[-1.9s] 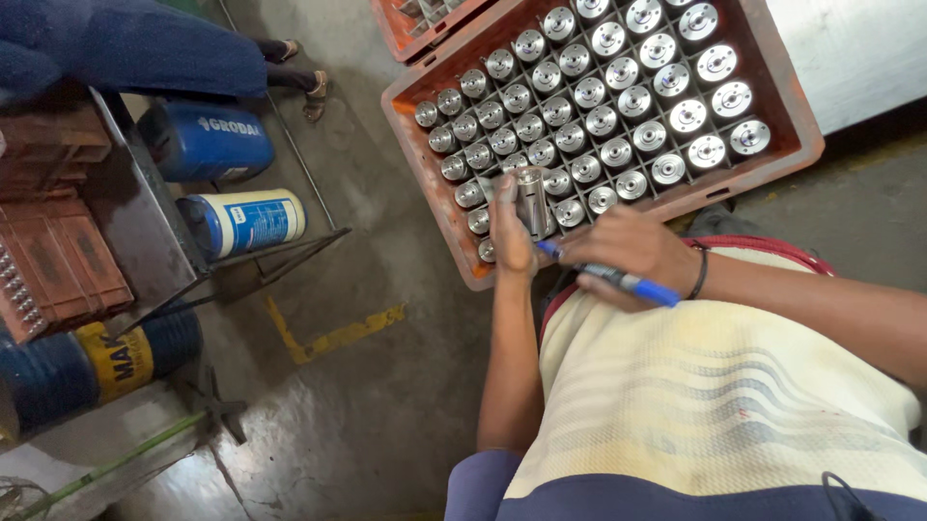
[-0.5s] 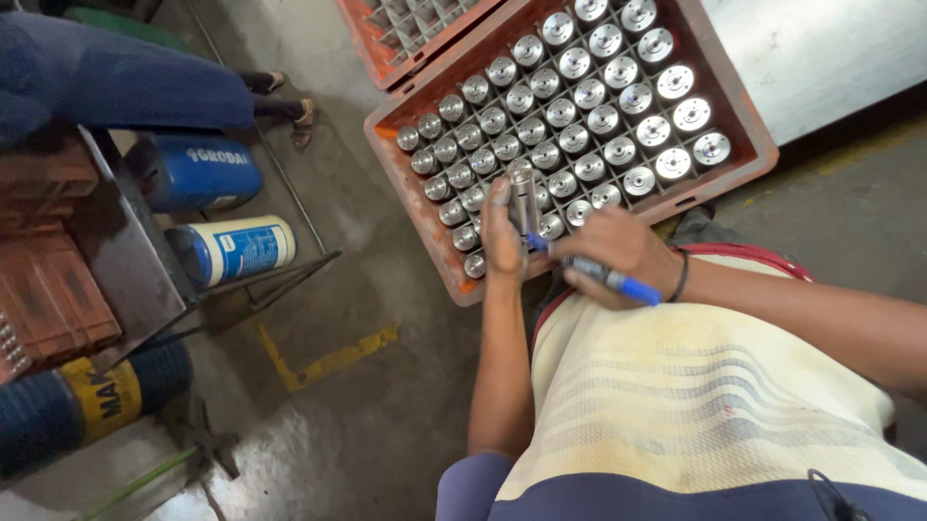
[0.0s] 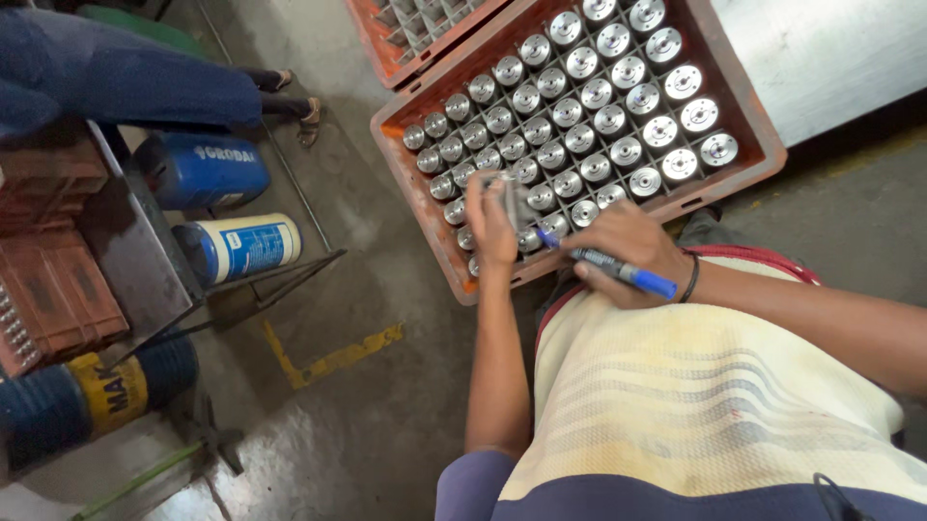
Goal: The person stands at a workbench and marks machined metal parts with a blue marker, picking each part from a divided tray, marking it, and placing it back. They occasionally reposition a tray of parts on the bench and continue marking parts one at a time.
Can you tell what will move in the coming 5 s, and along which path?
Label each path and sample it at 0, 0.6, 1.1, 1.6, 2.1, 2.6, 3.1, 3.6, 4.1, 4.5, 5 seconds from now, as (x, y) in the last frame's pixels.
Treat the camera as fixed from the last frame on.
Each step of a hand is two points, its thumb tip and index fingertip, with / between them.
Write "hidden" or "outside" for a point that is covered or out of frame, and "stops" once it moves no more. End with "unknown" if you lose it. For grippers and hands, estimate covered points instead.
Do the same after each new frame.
blue marker: (608, 265) (642, 234) (629, 248) (657, 223) (660, 230) (647, 244) (681, 212) (678, 237) (668, 246) (719, 189) (723, 200)
machined steel cylinder: hidden (500, 173) (540, 195) (522, 179) hidden hidden hidden hidden hidden hidden hidden
machined steel cylinder: hidden hidden hidden hidden (521, 151) (565, 182) (547, 163) hidden hidden hidden hidden
machined steel cylinder: hidden hidden hidden hidden (581, 138) (581, 138) (581, 138) (557, 136) (585, 169) (579, 148) hidden
machined steel cylinder: hidden hidden hidden hidden (611, 120) (611, 120) (611, 120) (611, 120) (611, 120) (611, 120) (579, 115)
left hand: (506, 180)/(510, 177) (505, 179)/(491, 157) (521, 174)/(528, 163) (537, 187)/(516, 167) (519, 156)/(516, 132) (559, 148)/(566, 140) (564, 169)/(545, 151) (550, 134)/(551, 115) (583, 148)/(580, 139) (593, 155)/(571, 130) (574, 109)/(563, 91)
right hand: (582, 266)/(569, 247) (607, 229)/(601, 207) (597, 245)/(588, 228) (623, 218)/(618, 199) (626, 225)/(618, 204) (617, 241)/(609, 221) (648, 207)/(646, 185) (647, 229)/(640, 208) (635, 242)/(627, 220) (682, 183)/(681, 156) (685, 196)/(682, 174)

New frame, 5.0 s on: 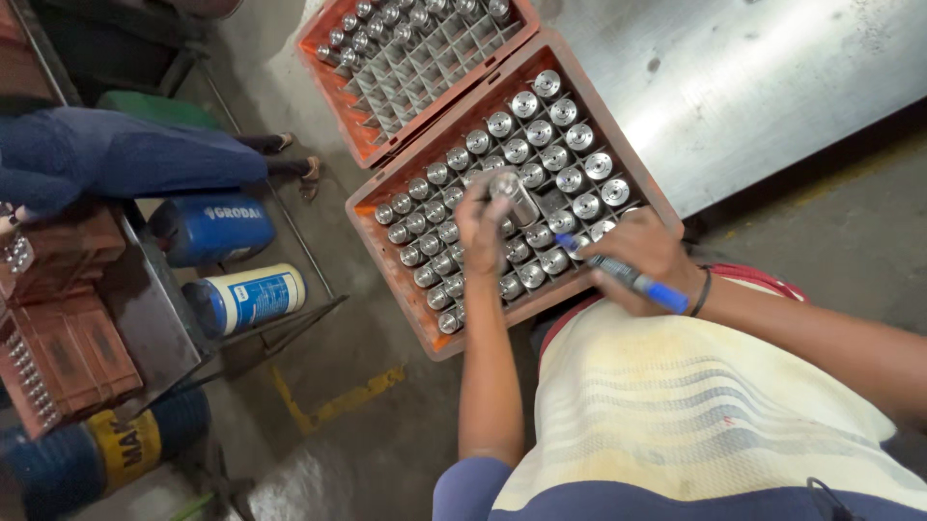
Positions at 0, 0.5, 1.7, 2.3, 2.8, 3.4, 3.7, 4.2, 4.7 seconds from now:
blue marker: (623, 274) (630, 277) (663, 217) (655, 208) (619, 248) (634, 214) (630, 213) (616, 233) (611, 234)
machined steel cylinder: (513, 198) (550, 217) (536, 182) hidden hidden hidden hidden hidden hidden
machined steel cylinder: (516, 151) (516, 151) (516, 151) (516, 151) (516, 151) (516, 151) (512, 156) (497, 172) (537, 188)
left hand: (504, 197)/(500, 178) (546, 196)/(541, 189) (552, 184)/(530, 178) (537, 181)/(513, 175) (512, 167)/(537, 167) (538, 174)/(524, 169) (536, 164)/(512, 156) (472, 160)/(494, 147) (532, 165)/(530, 159)
right hand: (594, 270)/(587, 254) (603, 281)/(590, 265) (628, 219)/(619, 199) (625, 207)/(616, 189) (591, 243)/(577, 229) (602, 220)/(593, 201) (602, 215)/(592, 196) (592, 233)/(579, 217) (584, 238)/(573, 221)

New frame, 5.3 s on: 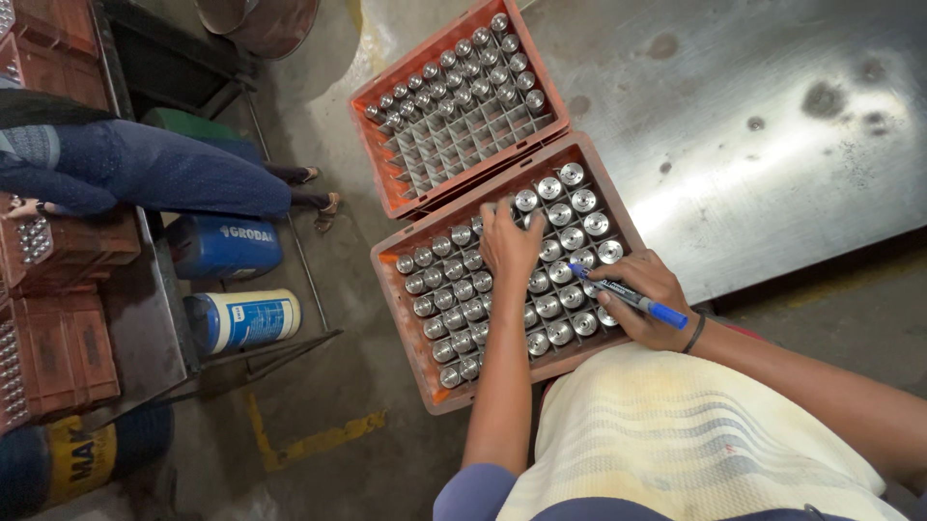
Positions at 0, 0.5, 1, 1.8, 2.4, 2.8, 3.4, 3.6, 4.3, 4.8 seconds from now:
blue marker: (629, 295) (612, 313) (625, 300) (635, 286) (606, 312) (617, 297) (617, 294) (626, 293) (598, 316) (604, 301)
machined steel cylinder: (524, 203) (524, 234) (551, 259) (525, 201) stops
machined steel cylinder: (502, 213) (502, 213) (502, 213) (480, 220) (540, 264) (499, 227) (503, 213) stops
machined steel cylinder: (482, 224) (482, 224) (482, 224) (482, 224) (482, 224) (482, 225) (482, 226) (467, 233) (531, 272) (482, 224)
machined steel cylinder: hidden hidden hidden hidden (492, 246) (492, 246) (492, 246) (492, 246) (492, 246) (469, 242)
left hand: (541, 215)/(515, 204) (507, 214)/(530, 210) (547, 237)/(547, 230) (485, 221)/(471, 206) (540, 240)/(536, 232) (513, 230)/(491, 223) (500, 235)/(471, 227) (485, 232)/(462, 219) (529, 249)/(527, 239) (486, 241)/(471, 229)
right hand: (601, 296)/(594, 278) (589, 310)/(579, 295) (598, 299)/(591, 282) (606, 283)/(601, 265) (586, 314)/(576, 303) (589, 297)/(582, 279) (590, 295)/(585, 278) (595, 291)/(589, 275) (573, 317)/(564, 303) (579, 303)/(570, 284)

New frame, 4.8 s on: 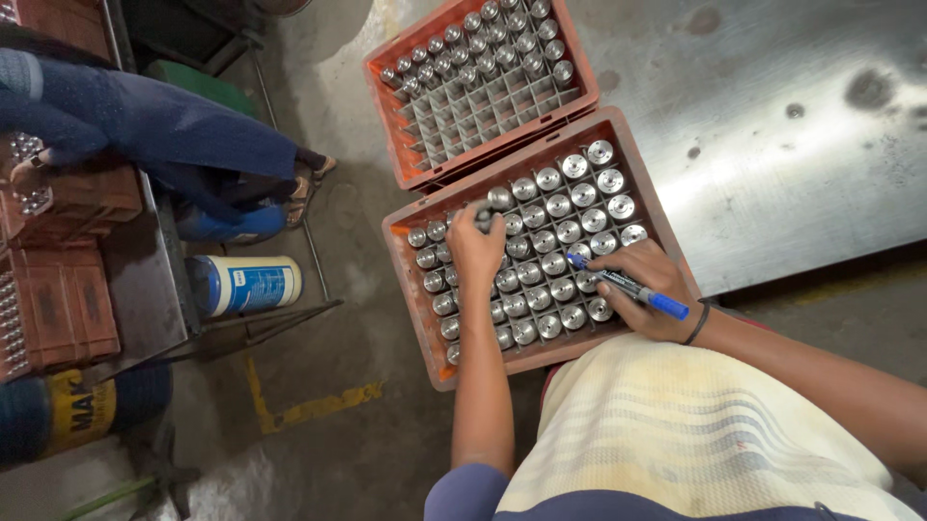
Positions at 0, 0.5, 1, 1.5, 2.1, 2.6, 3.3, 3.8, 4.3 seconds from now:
blue marker: (629, 287) (627, 293) (611, 303) (625, 291) (643, 280) (620, 312) (640, 285) (615, 315) (628, 300)
machined steel cylinder: (485, 219) (485, 235) (541, 255) (506, 228) stops
machined steel cylinder: (533, 216) (533, 216) (533, 216) (533, 216) (519, 221) (548, 249) (533, 214) stops
machined steel cylinder: hidden hidden hidden hidden hidden hidden (515, 234) (534, 247) (552, 268)
left hand: (504, 218)/(488, 205) (468, 228)/(475, 210) (533, 231)/(540, 225) (519, 239)/(500, 220) (535, 223)/(513, 205) (529, 223)/(554, 224) (535, 233)/(522, 222) (519, 234)/(533, 228) (550, 240)/(545, 229)
right hand: (601, 287)/(594, 268) (599, 291)/(590, 274) (591, 305)/(582, 289) (597, 290)/(590, 271) (610, 279)/(605, 261) (592, 310)/(579, 296) (612, 284)/(606, 264) (595, 313)/(584, 298) (599, 301)/(592, 285)

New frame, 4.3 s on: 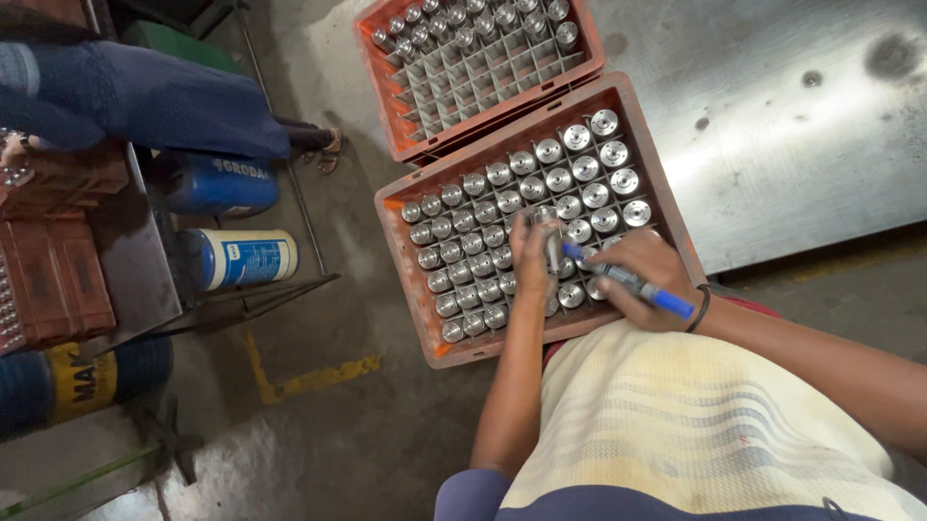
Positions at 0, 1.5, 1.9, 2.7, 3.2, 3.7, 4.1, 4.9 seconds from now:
blue marker: (629, 281) (613, 293) (619, 281) (581, 314) (579, 295) (584, 275) (580, 283) (563, 302)
machined steel cylinder: hidden (537, 246) (511, 228) hidden hidden hidden hidden hidden
machined steel cylinder: hidden hidden hidden (527, 246) (498, 244) hidden hidden hidden
machined steel cylinder: hidden (485, 211) (485, 211) (485, 211) (485, 211) (485, 216) (452, 222) (503, 245)
left hand: (549, 216)/(544, 205) (539, 228)/(527, 212) (521, 248)/(494, 224) (505, 225)/(510, 212) (504, 226)/(504, 218) (498, 226)/(478, 217) (446, 220)/(445, 203) (484, 227)/(495, 216)
right hand: (599, 281)/(592, 265) (586, 294)/(576, 278) (590, 280)/(583, 261) (558, 316)/(544, 301) (554, 296)/(546, 281) (556, 276)/(549, 257) (555, 281)/(547, 263) (542, 304)/(528, 288)

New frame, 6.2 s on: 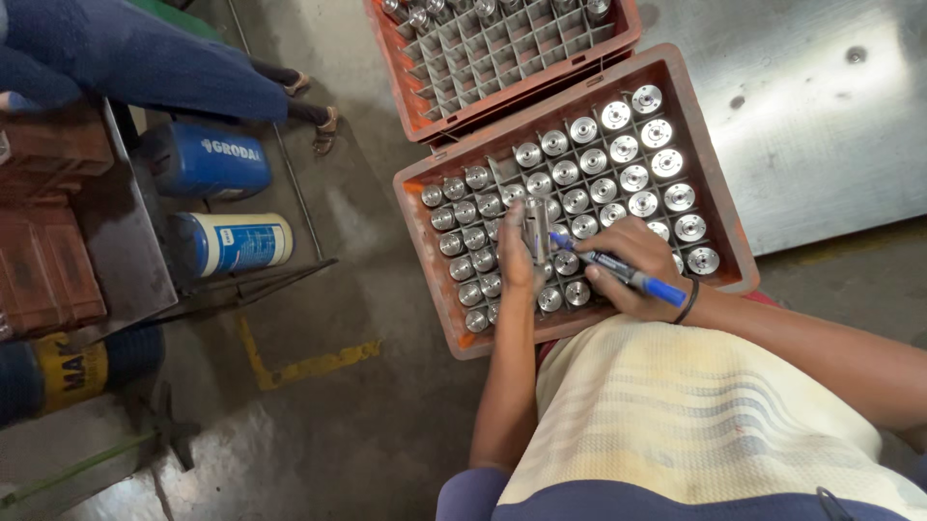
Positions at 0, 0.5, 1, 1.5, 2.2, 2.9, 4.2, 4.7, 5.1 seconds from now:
blue marker: (618, 268) (616, 267) (616, 266) (604, 279) (618, 264) (609, 280) (613, 268) (604, 288) (595, 293)
machined steel cylinder: (536, 230) (497, 184) (501, 166) stops
machined steel cylinder: (477, 177) (466, 182) (454, 189) (536, 232) (458, 29) stops
machined steel cylinder: hidden hidden hidden (488, 203) (482, 207) (464, 215) (488, 204) stops
machined steel cylinder: hidden hidden hidden hidden hidden hidden (482, 234) (529, 244) (507, 241)
left hand: (521, 208)/(534, 201) (514, 192)/(485, 175) (454, 197)/(435, 171) (518, 208)/(524, 196) (495, 202)/(476, 193) (450, 215)/(455, 190) (497, 235)/(474, 219) (500, 215)/(507, 202) (511, 223)/(512, 215)
right hand: (589, 269)/(582, 248) (588, 267)/(580, 247) (585, 268)/(578, 248) (581, 282)/(571, 266) (591, 265)/(583, 246) (584, 280)/(573, 262) (584, 269)/(576, 251) (576, 290)/(566, 276) (572, 297)/(561, 283)

